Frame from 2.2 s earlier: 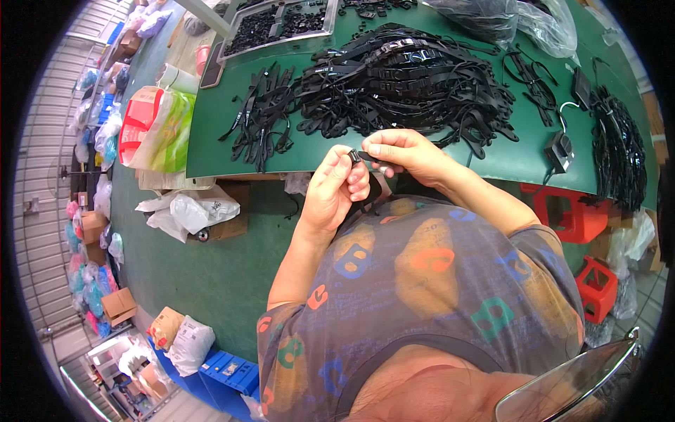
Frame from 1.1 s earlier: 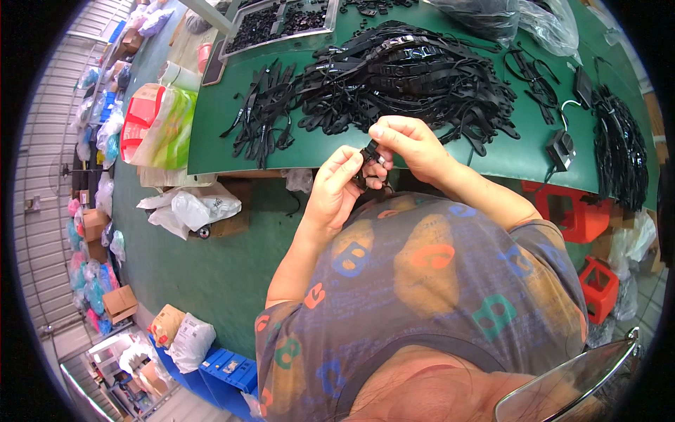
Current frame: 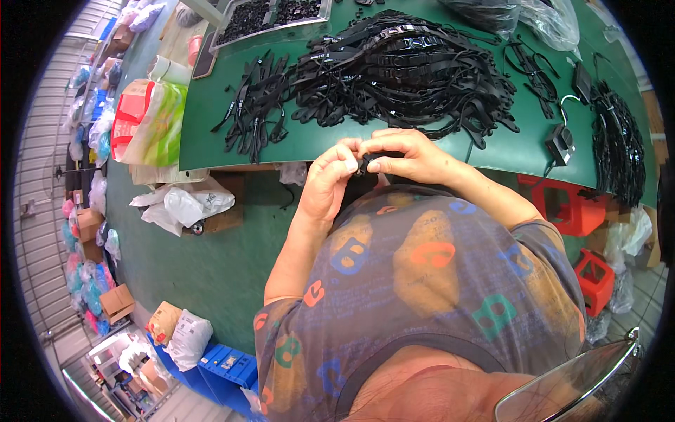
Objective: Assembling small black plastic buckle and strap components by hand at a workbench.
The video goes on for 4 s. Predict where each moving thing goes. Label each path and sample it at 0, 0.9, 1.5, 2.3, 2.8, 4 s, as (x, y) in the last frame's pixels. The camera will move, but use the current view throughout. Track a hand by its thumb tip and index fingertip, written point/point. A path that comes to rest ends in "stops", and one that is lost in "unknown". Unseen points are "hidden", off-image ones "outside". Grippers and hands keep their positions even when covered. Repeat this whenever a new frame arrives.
long black strap with white lettering: (371, 157) (366, 167) (368, 166) (371, 149) (377, 150) (401, 71)
short black strap with buckle: (362, 166) (352, 173) (355, 171) (364, 162) (364, 160) (360, 111)
left hand: (352, 165)/(350, 169) (375, 170)/(368, 152) (378, 174)/(373, 160) (357, 166)/(363, 158) (354, 162)/(360, 158) (353, 121)/(352, 111)
right hand: (374, 170)/(362, 157) (378, 169)/(382, 167) (378, 149)/(377, 168) (376, 143)/(387, 156) (384, 141)/(383, 134) (449, 74)/(441, 50)

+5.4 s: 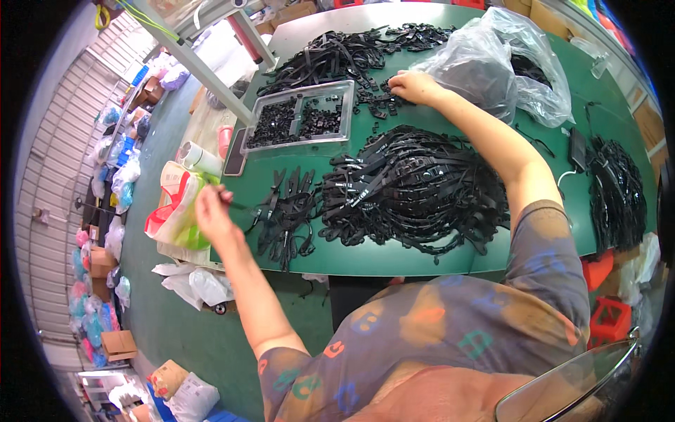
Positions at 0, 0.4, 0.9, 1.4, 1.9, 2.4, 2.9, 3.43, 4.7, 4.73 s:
short black rubber strap: (236, 207) (241, 263) (395, 252) (395, 254) (391, 255) (393, 258) (376, 254) (376, 262) (371, 250) (371, 250)
small black plastic buckle: hidden (391, 86) (414, 227) (406, 251) (403, 252) (399, 253) (390, 248) (389, 259) (384, 250) (384, 250)
left hand: (209, 189)/(212, 185) (224, 245)/(221, 236) (384, 255)/(385, 247) (388, 259)/(378, 240) (395, 264)/(392, 262) (387, 267)/(389, 274) (391, 256)/(383, 245) (394, 268)/(381, 252) (362, 249)/(361, 248) (361, 248)/(361, 248)
right hand: (394, 92)/(390, 87) (389, 86)/(385, 78) (401, 196)/(410, 232) (388, 229)/(387, 235) (387, 238)/(390, 228) (390, 239)/(387, 229) (402, 252)/(402, 245) (395, 261)/(393, 253) (383, 262)/(384, 245) (383, 262)/(384, 245)

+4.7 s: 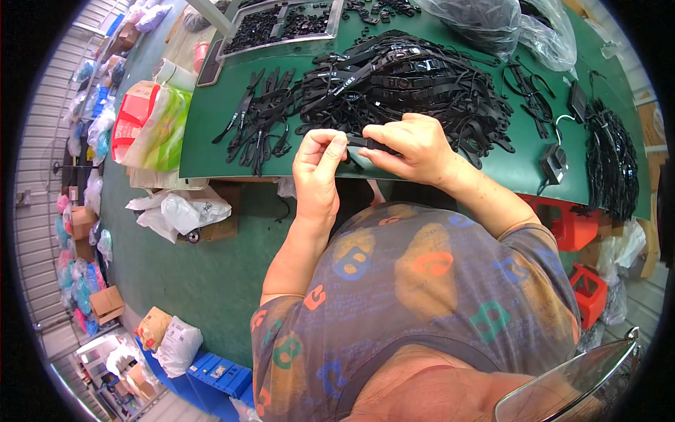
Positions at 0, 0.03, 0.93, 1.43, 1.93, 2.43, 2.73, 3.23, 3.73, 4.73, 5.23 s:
short black rubber strap: (353, 141) (353, 141) (355, 142) (357, 144) (360, 151) (366, 149) (371, 158) (380, 175) (381, 166) (358, 153) (354, 152)
small black plastic buckle: (368, 142) (368, 142) (365, 141) (367, 142) (376, 142) (380, 144) (382, 152) (385, 166) (385, 158) (363, 145) (355, 146)
long black strap with white lettering: (539, 79) (539, 79) (539, 79) (539, 79) (539, 79) (539, 79) (539, 79) (527, 86) (534, 79) (397, 131) (377, 151)
left hand: (342, 140)/(341, 140) (342, 140)/(341, 140) (347, 145)/(345, 140) (351, 148)/(348, 141) (372, 159)/(368, 138) (373, 161)/(367, 142) (390, 177)/(387, 162) (379, 182)/(384, 169) (378, 175)/(386, 162) (355, 160)/(363, 148) (343, 148)/(356, 148)
right hand: (367, 156)/(369, 136) (367, 156)/(369, 136) (383, 142)/(381, 134) (390, 140)/(389, 133) (392, 141)/(392, 131) (390, 148)/(391, 139) (392, 168)/(387, 160) (541, 96)/(535, 88) (529, 91)/(533, 85) (394, 109)/(377, 107) (374, 135)/(367, 149)

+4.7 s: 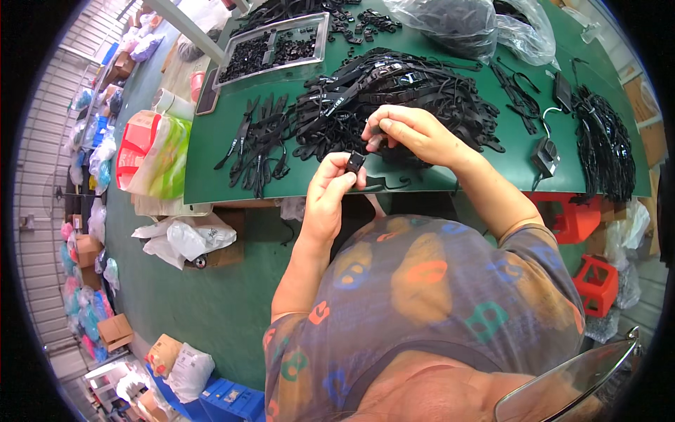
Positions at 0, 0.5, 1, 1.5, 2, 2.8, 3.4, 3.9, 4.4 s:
short black rubber strap: (352, 169) (348, 168) (358, 171) (358, 182) (358, 175) (355, 183) (362, 186) (363, 189) (359, 191)
small black plastic buckle: (356, 160) (349, 162) (357, 163) (360, 166) (363, 168) (356, 175) (365, 179) (367, 184) (370, 185)
long black strap with white lettering: (382, 142) (364, 163) (366, 162) (368, 158) (370, 154) (373, 168) (375, 173) (370, 181) (376, 183)
left hand: (351, 175)/(357, 163) (338, 165)/(350, 163) (350, 166)/(357, 167) (351, 167)/(360, 162) (350, 172)/(357, 175) (347, 175)/(357, 170) (359, 180)/(358, 182) (368, 184)/(362, 170) (376, 191)/(373, 177)
right hand: (382, 123)/(366, 123) (366, 150)/(361, 164) (365, 155)/(360, 166) (362, 167)/(374, 165) (373, 138)/(379, 156) (373, 180)/(360, 164) (374, 187)/(360, 171) (378, 185)/(382, 179) (382, 174)/(389, 190)

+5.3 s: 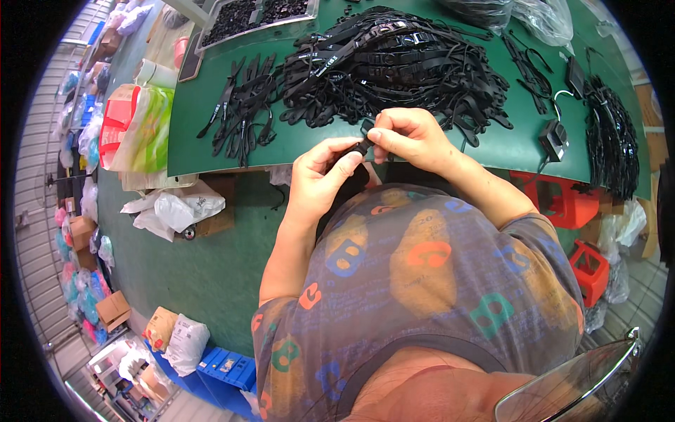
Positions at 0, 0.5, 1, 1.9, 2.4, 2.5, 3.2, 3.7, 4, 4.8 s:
short black rubber strap: (355, 152) (357, 148) (358, 148) (298, 65) (298, 65) (298, 65) (298, 65) (298, 65) hidden hidden
long black strap with white lettering: (367, 129) (369, 132) (373, 139) (341, 61) stops
short black rubber strap: hidden hidden hidden hidden hidden (201, 118) (168, 149) (341, 126) (366, 131) (358, 130)
small black plastic buckle: hidden hidden hidden hidden hidden hidden outside (378, 100) (380, 118) (365, 124)
left hand: (357, 158)/(360, 144) (354, 153)/(359, 141) (355, 153)/(362, 144) (232, 63)/(231, 64) (220, 72)/(212, 69) (185, 75)/(180, 72) (151, 145)/(147, 134) (324, 137)/(323, 127) (351, 138)/(351, 130) (351, 133)/(353, 126)
right hand: (372, 136)/(381, 148) (375, 133)/(385, 142) (378, 149)/(369, 130) (437, 40)/(435, 15) (449, 20)/(446, 11) outside outside (385, 79)/(370, 111) (354, 83)/(356, 106) (348, 100)/(344, 97)

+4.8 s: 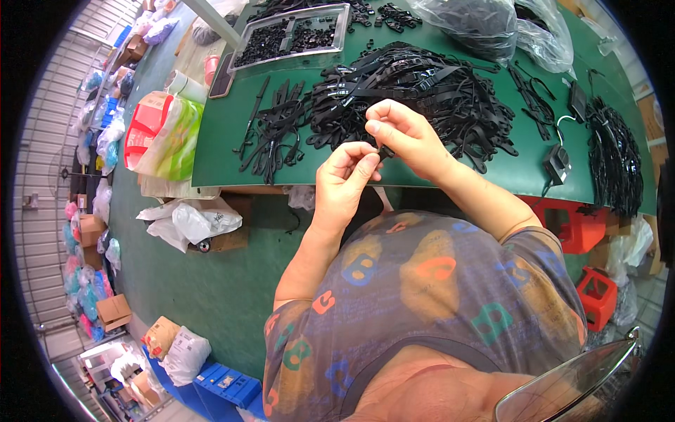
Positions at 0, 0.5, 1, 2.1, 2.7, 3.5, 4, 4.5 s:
short black rubber strap: (379, 155) (380, 160) (368, 162) (353, 172) (356, 167) (350, 169) (354, 156) (360, 156)
small black plastic buckle: (385, 150) (383, 154) hidden (369, 165) (371, 164) (365, 157) stops
left hand: (373, 157)/(374, 151) (382, 171)/(375, 175) (366, 166)/(366, 169) (380, 176)/(368, 161) (378, 176)/(369, 158) (367, 168)/(363, 161) (345, 157)/(347, 156) (352, 155)/(352, 158)
right hand: (371, 127)/(368, 125) (373, 132)/(375, 122) (379, 158)/(368, 145) (377, 163)/(382, 162) (380, 164)/(385, 163) (375, 161)/(379, 157) (375, 169)/(382, 152) (368, 166)/(369, 147)

